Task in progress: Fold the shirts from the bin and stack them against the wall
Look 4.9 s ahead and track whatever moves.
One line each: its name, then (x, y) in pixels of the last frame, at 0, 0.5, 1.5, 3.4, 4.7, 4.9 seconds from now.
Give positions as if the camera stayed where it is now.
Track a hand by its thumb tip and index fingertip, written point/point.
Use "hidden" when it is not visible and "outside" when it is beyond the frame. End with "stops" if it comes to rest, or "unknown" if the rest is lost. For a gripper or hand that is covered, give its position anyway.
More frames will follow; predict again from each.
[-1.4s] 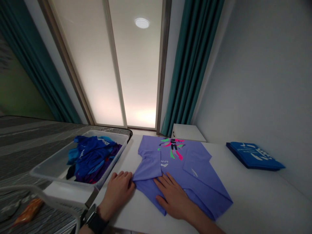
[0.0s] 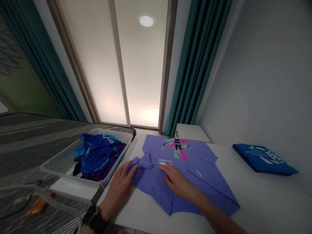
left hand: (128, 177)/(138, 166) (142, 193)/(147, 190) (144, 185)/(146, 189) unknown
right hand: (165, 177)/(158, 170) (167, 217)/(162, 203) (173, 196)/(175, 201) (175, 204)/(170, 206) (171, 216)/(167, 209) (171, 210)/(170, 211)

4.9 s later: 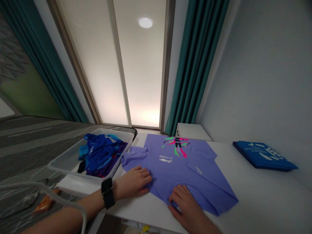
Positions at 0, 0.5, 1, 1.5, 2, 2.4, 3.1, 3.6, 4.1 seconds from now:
left hand: (148, 188)/(147, 184) (146, 189)/(143, 192) (156, 184)/(160, 168) (158, 181)/(162, 166) (157, 183)/(161, 167) (169, 195)/(172, 173) (139, 167)/(146, 160) (132, 162)/(136, 159) (131, 172)/(135, 164)
right hand: (172, 205)/(170, 205) (173, 210)/(172, 211) (190, 183)/(186, 172) (197, 185)/(198, 170) unknown

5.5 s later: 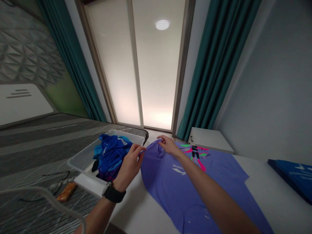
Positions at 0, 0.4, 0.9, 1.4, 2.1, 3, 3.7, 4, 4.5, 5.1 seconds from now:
left hand: (142, 153)/(147, 152) (166, 157)/(168, 152) (162, 149)/(164, 148) (160, 151)/(163, 148) (158, 153)/(161, 152) (174, 167)/(171, 168) (152, 196)/(155, 196) (157, 191)/(154, 193) (158, 191)/(157, 194) (158, 191)/(158, 193)
right hand: (159, 143)/(157, 140) (169, 145)/(166, 144) (185, 162)/(185, 166) (183, 167)/(183, 167) (194, 169)/(188, 160) (202, 170)/(196, 167) (202, 170)/(197, 168) (202, 170)/(197, 168) (202, 168)/(199, 171) (192, 174)/(191, 175)

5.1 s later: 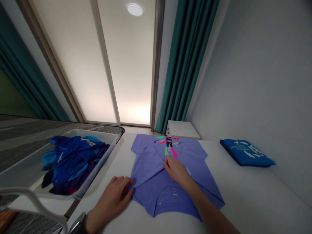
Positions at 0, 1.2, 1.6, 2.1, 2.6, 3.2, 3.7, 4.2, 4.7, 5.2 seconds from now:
left hand: (132, 189)/(132, 190) (135, 146)/(137, 144) (136, 148)/(137, 146) (135, 147)/(137, 147) (133, 149)/(137, 148) (132, 148)/(135, 149) (138, 150)/(141, 143) (144, 161)/(145, 150) (157, 177)/(161, 163) (138, 187)/(140, 185)
right hand: (166, 163)/(165, 165) (175, 157)/(170, 156) (157, 144)/(154, 144) (152, 141)/(151, 141) (154, 143)/(154, 140) (144, 154)/(145, 145) (145, 156)/(149, 146) (169, 160)/(169, 151) (175, 164)/(176, 154) (181, 164)/(177, 156)

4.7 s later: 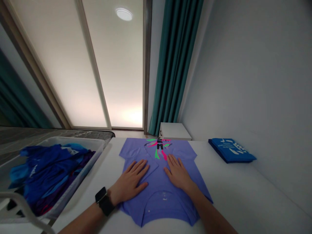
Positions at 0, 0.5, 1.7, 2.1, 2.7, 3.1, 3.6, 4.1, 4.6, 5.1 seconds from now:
left hand: (147, 183)/(151, 167) (125, 196)/(128, 194) (132, 186)/(139, 170) (121, 187)/(128, 172) (113, 203)/(114, 205) (109, 205)/(111, 208) (108, 204)/(111, 207) (109, 205)/(114, 207) (103, 225)/(117, 214) (104, 226)/(119, 212)
right hand: (165, 168)/(167, 157) (172, 167)/(168, 159) (161, 174)/(157, 162) (158, 178)/(154, 167) outside/(134, 219) (147, 218)/(143, 222) outside/(130, 225) (145, 230)/(130, 214) outside/(122, 219) outside/(121, 213)

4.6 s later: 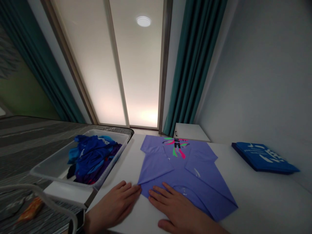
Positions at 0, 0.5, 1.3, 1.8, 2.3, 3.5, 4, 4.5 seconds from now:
left hand: (133, 201)/(143, 196) (133, 202)/(144, 194) (139, 186)/(139, 186) (138, 174)/(140, 176) (154, 144)/(156, 144) (161, 144)/(162, 141) (160, 160)/(161, 151) (141, 146)/(142, 147)
right hand: (160, 228)/(148, 200) (157, 217)/(147, 195) (154, 203)/(147, 185) (175, 162)/(173, 163) (185, 159)/(180, 159) (185, 161)/(181, 156) (167, 177)/(166, 164) (168, 176)/(165, 164)

